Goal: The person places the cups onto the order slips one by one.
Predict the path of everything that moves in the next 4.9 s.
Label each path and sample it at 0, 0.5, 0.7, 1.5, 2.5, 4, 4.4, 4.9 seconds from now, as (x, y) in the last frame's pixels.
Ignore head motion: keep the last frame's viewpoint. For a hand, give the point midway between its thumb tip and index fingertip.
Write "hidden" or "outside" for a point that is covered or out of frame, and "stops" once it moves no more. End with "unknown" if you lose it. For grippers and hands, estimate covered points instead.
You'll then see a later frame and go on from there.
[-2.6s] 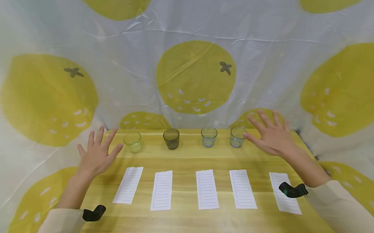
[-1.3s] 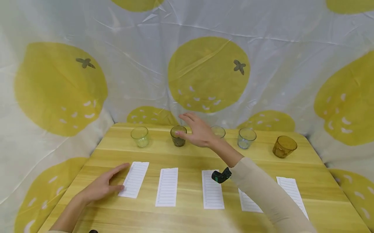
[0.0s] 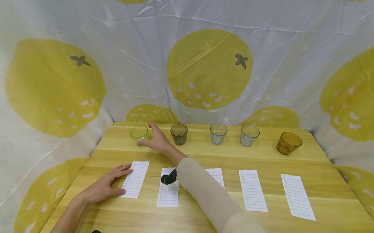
light green translucent cup: (140, 135) (139, 135) (139, 135) (134, 140) (130, 163) (129, 172) stops
left hand: (126, 181) (126, 181) (126, 181) (125, 182) (124, 181) (125, 180) (115, 177) (102, 158)
right hand: (138, 132) (135, 134) (135, 135) (130, 140) (126, 164) (125, 172) (128, 165) (136, 149)

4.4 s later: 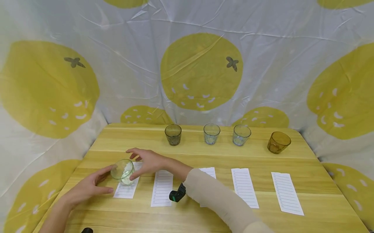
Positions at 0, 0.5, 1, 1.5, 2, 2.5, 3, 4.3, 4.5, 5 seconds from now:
dark gray translucent cup: (174, 135) (174, 135) (174, 135) (174, 135) (174, 135) (174, 135) (174, 134) (169, 137) (166, 140) (162, 153)
left hand: (109, 177) (96, 159) (109, 151) (125, 154) (146, 173) (156, 186) stops
right hand: (123, 165) (130, 149) (144, 131) (158, 118) (164, 121) (165, 128) (167, 131) (160, 136) (158, 139) (154, 152)

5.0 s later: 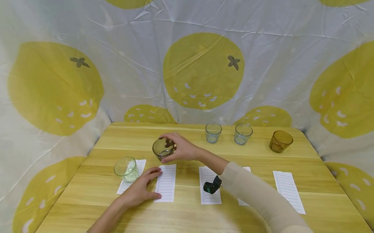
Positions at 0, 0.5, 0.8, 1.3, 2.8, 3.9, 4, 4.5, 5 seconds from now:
dark gray translucent cup: (164, 150) (163, 164) (164, 171) (163, 174) (169, 180) stops
left hand: (159, 184) (159, 184) (159, 185) (159, 185) (153, 170) (184, 156) (189, 160) (202, 176) (202, 181)
right hand: (156, 150) (155, 166) (156, 174) (156, 176) (165, 151) (199, 114) (201, 114) (208, 120) (211, 126)

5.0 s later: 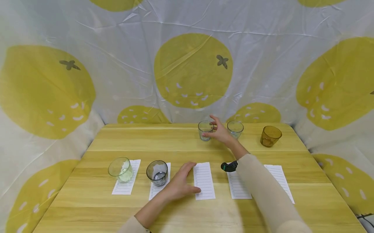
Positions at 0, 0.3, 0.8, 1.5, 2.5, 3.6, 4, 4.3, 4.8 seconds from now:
blue translucent cup: (206, 131) (206, 130) (205, 131) (204, 132) (203, 146) (205, 170) stops
right hand: (203, 124) (202, 127) (200, 130) (198, 131) (197, 147) (199, 173) (199, 175) (199, 175) (200, 172)

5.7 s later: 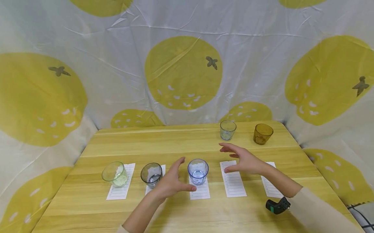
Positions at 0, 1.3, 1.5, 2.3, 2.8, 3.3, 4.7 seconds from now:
left hand: (187, 173) (195, 144) (199, 141) (214, 121) (220, 121) (224, 124) (232, 121)
right hand: (218, 158) (234, 174) (234, 177) stops

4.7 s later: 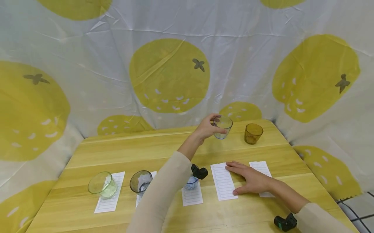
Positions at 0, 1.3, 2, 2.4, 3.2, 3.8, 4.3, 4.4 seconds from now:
blue translucent cup: (222, 127) (222, 153) (224, 166) (226, 169) (227, 170) stops
left hand: (221, 123) (221, 153) (223, 167) (224, 170) (223, 171) (223, 167) (227, 155) (228, 150)

